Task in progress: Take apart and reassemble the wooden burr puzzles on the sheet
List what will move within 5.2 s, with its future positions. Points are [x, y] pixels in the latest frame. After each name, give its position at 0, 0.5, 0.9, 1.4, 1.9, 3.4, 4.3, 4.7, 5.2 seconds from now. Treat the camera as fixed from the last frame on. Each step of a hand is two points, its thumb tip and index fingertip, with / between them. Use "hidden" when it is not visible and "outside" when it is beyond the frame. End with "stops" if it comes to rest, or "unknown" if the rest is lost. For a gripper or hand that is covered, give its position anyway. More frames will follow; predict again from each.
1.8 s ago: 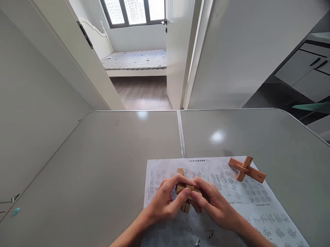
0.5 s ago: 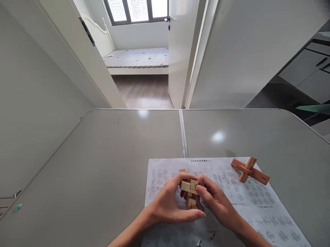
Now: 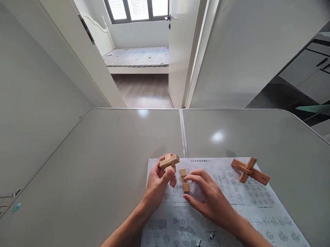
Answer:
light wooden burr puzzle: [169, 165] [175, 167] [176, 168] [181, 173] [182, 174] [183, 176] [189, 183] [188, 181] [191, 188]
light notched wooden bar: [185, 181] [191, 173] [194, 174] [195, 175] [202, 167] [196, 179] [194, 186] [193, 181] [196, 186]
left hand: [173, 168]/[174, 159] [187, 179]/[178, 159] [188, 180]/[179, 160] [197, 187]/[185, 164] [198, 189]/[186, 164] [196, 192]/[184, 167] [202, 200]/[192, 171] [201, 202]/[192, 173] [207, 218]/[195, 182]
right hand: [187, 193]/[185, 182] [193, 182]/[193, 180] [195, 182]/[193, 173] [195, 183]/[188, 177] [200, 173]/[195, 174] [199, 183]/[197, 177] [200, 189]/[192, 184] [201, 182]/[198, 176] [197, 190]/[195, 197]

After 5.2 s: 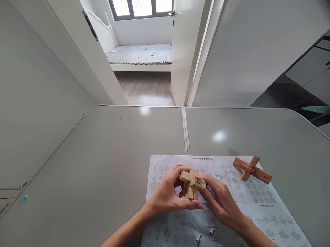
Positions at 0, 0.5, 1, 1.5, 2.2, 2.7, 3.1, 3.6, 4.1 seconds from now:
light wooden burr puzzle: [192, 183] [193, 187] [207, 156] [227, 151] stops
left hand: [208, 212]/[196, 178] [208, 215]/[198, 176] [185, 170]/[178, 152] [180, 165]/[178, 157] [181, 168]/[181, 162] [184, 170]/[184, 166] [184, 170]/[185, 167] stops
right hand: [198, 186]/[196, 193] [200, 184]/[208, 203] [208, 162]/[203, 172] [225, 152]/[221, 157] [208, 161]/[206, 169] [202, 165]/[202, 170] stops

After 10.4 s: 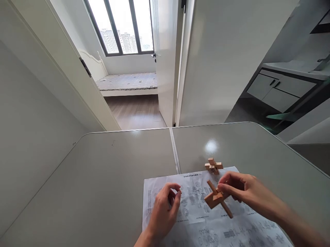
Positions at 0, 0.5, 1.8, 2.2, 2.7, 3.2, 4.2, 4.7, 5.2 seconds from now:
brown slotted wooden plank: [218, 197] [169, 184] [152, 176] [149, 172] stops
brown slotted wooden plank: [221, 200] [175, 185] [176, 189] [175, 193] [176, 194] [177, 195] [175, 195] stops
brown wooden plank with C-shaped notch: [214, 199] [177, 189] [178, 187] [179, 191] [178, 192] [179, 192] [182, 189] stops
left hand: [180, 193]/[182, 193] [170, 200]/[173, 174] [158, 179]/[155, 172] [167, 190]/[163, 176] [184, 207]/[170, 177] [182, 206]/[171, 178] stops
right hand: [217, 183]/[222, 192] [183, 177]/[183, 178] [184, 179]/[183, 182] [183, 181]/[183, 184] [183, 182]/[183, 185] [184, 181]/[185, 185] [188, 177]/[190, 181] stops

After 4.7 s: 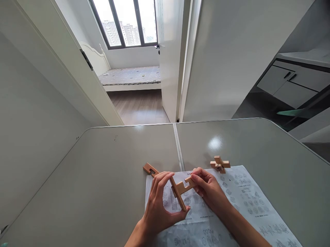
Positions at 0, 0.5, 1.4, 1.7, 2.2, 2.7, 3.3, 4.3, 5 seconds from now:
brown slotted wooden plank: [151, 169] [151, 169] [151, 169] [151, 169] [151, 169] [151, 169] [151, 169] [165, 191] [165, 193]
brown slotted wooden plank: [178, 193] [176, 192] [175, 192] [174, 191] [162, 179] [156, 171] [161, 174] [169, 184] [169, 186]
brown wooden plank with C-shaped notch: [186, 187] [186, 185] [186, 184] [185, 184] [186, 179] [184, 178] [183, 179] [175, 175] [174, 180]
left hand: [185, 205]/[174, 175] [183, 204]/[173, 175] [181, 203]/[173, 173] [182, 203]/[171, 173] [170, 185]/[156, 165] [163, 175]/[149, 161] [163, 177]/[156, 163] [171, 190]/[168, 167] [172, 186]/[174, 175]
right hand: [192, 174]/[194, 179] [192, 174]/[194, 178] [192, 173]/[193, 178] [192, 173]/[193, 177] [194, 169]/[195, 175] [193, 171]/[194, 176] [191, 171]/[193, 177] [182, 180]/[183, 182] [181, 182]/[178, 182]

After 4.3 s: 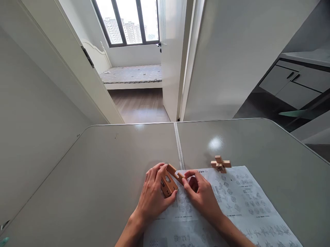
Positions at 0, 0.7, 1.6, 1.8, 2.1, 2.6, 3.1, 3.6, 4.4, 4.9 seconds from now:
light wooden burr puzzle: [221, 164] [221, 164] [221, 163] [219, 162] [217, 163] [215, 162] [193, 177] [186, 201] [180, 190] [181, 192]
brown slotted wooden plank: [165, 190] [165, 192] [158, 179] stops
brown slotted wooden plank: [170, 183] [170, 185] [166, 173] stops
brown wooden plank with C-shaped notch: [176, 174] [174, 179] [170, 170] stops
left hand: [171, 189]/[169, 166] [173, 185]/[175, 174] [172, 183]/[172, 169] [172, 183]/[172, 169] [172, 183]/[172, 169] [171, 182]/[172, 169] [177, 190]/[176, 174] [192, 224]/[189, 185] [189, 209]/[182, 179] [189, 212]/[185, 180]
right hand: [182, 179]/[183, 181] [181, 181]/[178, 181] [222, 158]/[213, 161] [217, 159]/[212, 161] [215, 161]/[213, 167] [211, 160]/[207, 164] [186, 181]/[188, 195] [184, 208]/[192, 210] [182, 196]/[185, 203] [184, 198]/[187, 207]

